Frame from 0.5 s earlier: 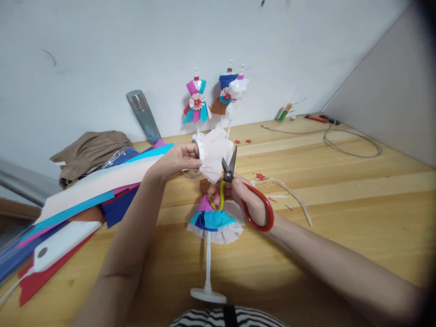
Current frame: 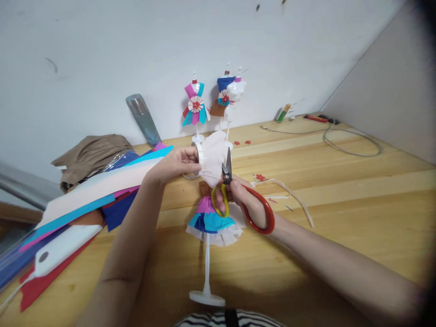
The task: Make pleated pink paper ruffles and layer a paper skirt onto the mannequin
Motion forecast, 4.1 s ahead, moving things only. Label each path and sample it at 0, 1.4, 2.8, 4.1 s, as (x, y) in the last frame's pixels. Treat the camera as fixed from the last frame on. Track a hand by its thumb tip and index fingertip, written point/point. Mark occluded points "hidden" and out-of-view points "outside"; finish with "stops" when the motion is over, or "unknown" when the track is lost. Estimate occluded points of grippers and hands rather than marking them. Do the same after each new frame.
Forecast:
left hand: (203, 170)/(204, 166) (204, 173)/(205, 170) (204, 174)/(206, 171) (205, 178)/(206, 175)
right hand: (232, 180)/(220, 189) (231, 177)/(223, 191) (230, 178)/(225, 197) (230, 180)/(226, 195)

